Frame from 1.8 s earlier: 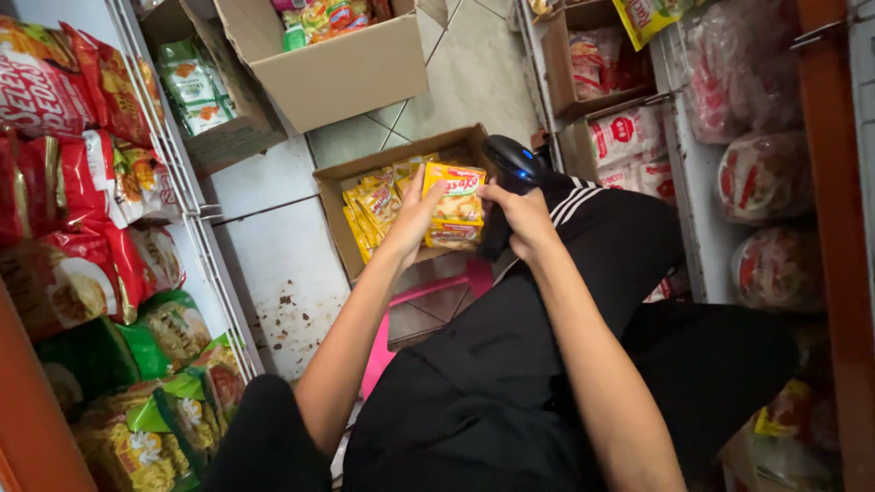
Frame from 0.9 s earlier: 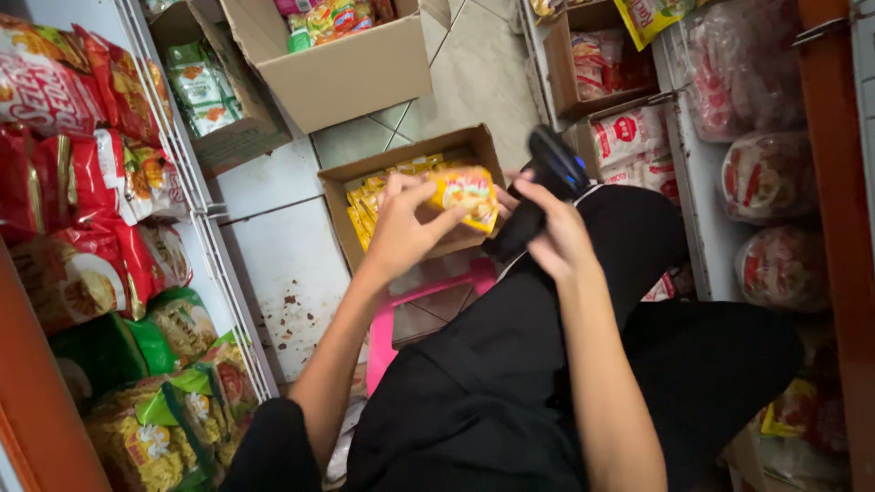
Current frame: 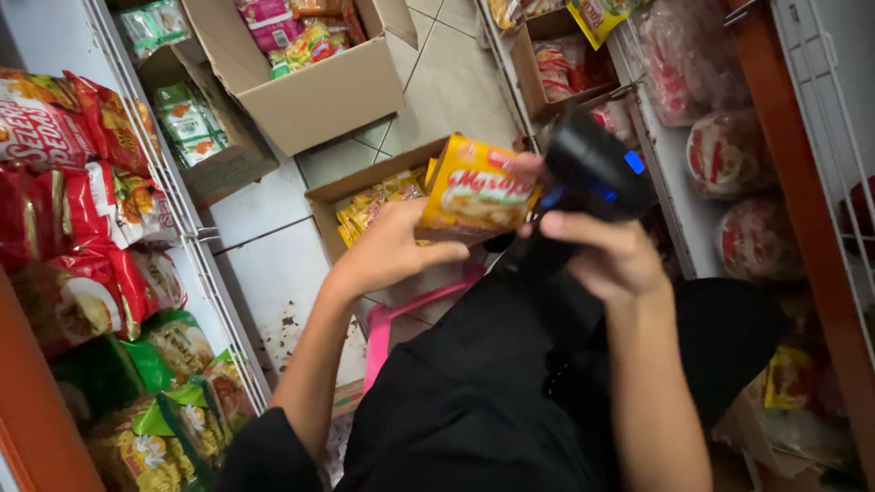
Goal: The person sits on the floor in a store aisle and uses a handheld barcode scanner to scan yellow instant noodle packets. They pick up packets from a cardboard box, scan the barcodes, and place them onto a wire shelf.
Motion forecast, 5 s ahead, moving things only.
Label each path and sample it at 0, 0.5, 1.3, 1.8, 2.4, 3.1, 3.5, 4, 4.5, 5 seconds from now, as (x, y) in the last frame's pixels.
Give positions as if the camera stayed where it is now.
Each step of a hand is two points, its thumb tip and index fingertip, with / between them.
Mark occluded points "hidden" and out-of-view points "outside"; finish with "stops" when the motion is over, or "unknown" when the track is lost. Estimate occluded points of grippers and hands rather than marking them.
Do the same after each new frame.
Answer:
black handheld barcode scanner: (585, 178) (560, 245) (565, 249) (643, 254) (682, 305) (717, 293) (703, 255) (700, 201) (715, 288) (711, 315)
folded strip of yellow Masako packets: (479, 189) (472, 211) (500, 227) (558, 258) (600, 216) (650, 220) (638, 193) (593, 173) (647, 211) (652, 223)
left hand: (466, 253)/(463, 216) (460, 196)/(478, 172) (506, 236)/(517, 201) (501, 209)/(507, 181) (595, 205)/(593, 201) (654, 213)/(643, 194) (618, 222)/(624, 193) (563, 185)/(568, 146) (649, 205)/(658, 161) (648, 212)/(657, 162)
right hand: (547, 228)/(528, 164) (525, 289)/(519, 236) (535, 296)/(533, 248) (597, 288)/(587, 240) (674, 344)/(685, 291) (715, 343)/(738, 281) (648, 282)/(656, 262) (650, 220)/(675, 196) (719, 345)/(739, 283) (716, 364)/(739, 303)

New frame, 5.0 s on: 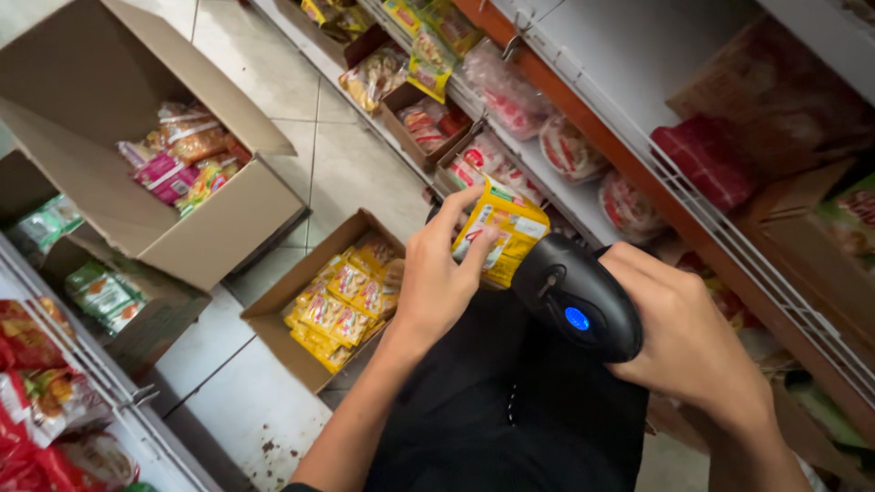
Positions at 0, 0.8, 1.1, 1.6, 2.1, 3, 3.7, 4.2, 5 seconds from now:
black handheld barcode scanner: (578, 298) (499, 237) (497, 242) (510, 298) (505, 277) (489, 287) (491, 258) (500, 244) (495, 288)
folded strip of yellow Masako packets: (502, 235) (414, 222) (406, 274) (435, 265) (437, 246) (417, 267) (408, 239) (415, 265) (418, 267)
left hand: (494, 227)/(480, 183) (413, 274)/(407, 257) (394, 271)/(389, 250) (424, 273)/(413, 236) (416, 267)/(410, 224) (405, 265)/(394, 242) (394, 284)/(369, 219) (408, 279)/(406, 255) (410, 280)/(405, 249)
right hand: (601, 338)/(592, 279) (470, 268)/(452, 243) (480, 280)/(479, 238) (537, 324)/(518, 283) (485, 320)/(482, 276) (528, 312)/(498, 271) (475, 307)/(465, 272) (494, 284)/(492, 248) (494, 331)/(479, 269)

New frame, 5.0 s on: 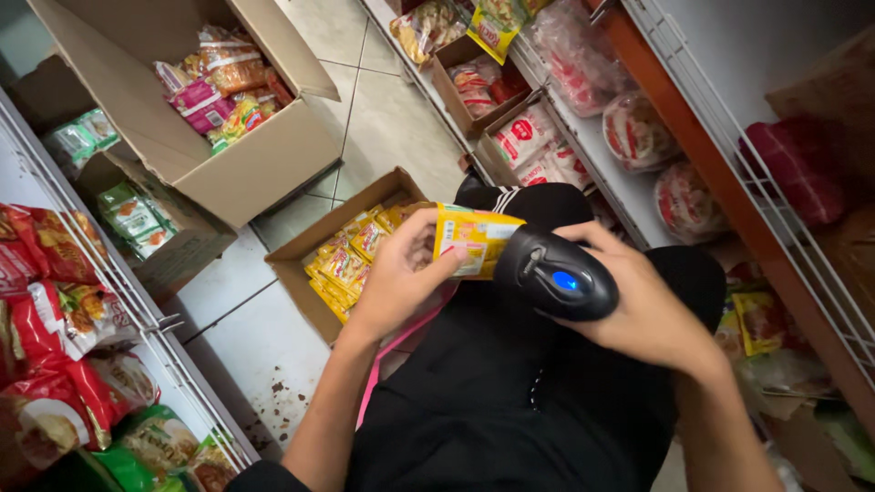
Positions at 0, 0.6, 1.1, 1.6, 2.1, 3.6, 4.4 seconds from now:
black handheld barcode scanner: (556, 275) (584, 250) (595, 275) (648, 323) (736, 279) (663, 307) (528, 243)
folded strip of yellow Masako packets: (476, 242) (496, 231) (514, 230) (604, 237) (661, 228) (559, 236) (423, 264)
left hand: (468, 253)/(465, 221) (492, 262)/(495, 233) (527, 241)/(534, 216) (601, 246)/(592, 226) (656, 308)/(682, 213) (552, 233)/(546, 222) (429, 292)/(426, 252)
right hand: (548, 317)/(543, 253) (551, 286)/(550, 264) (588, 310)/(598, 272) (657, 354)/(670, 305) (671, 310)/(673, 271) (620, 353)/(631, 269) (494, 279)/(470, 244)

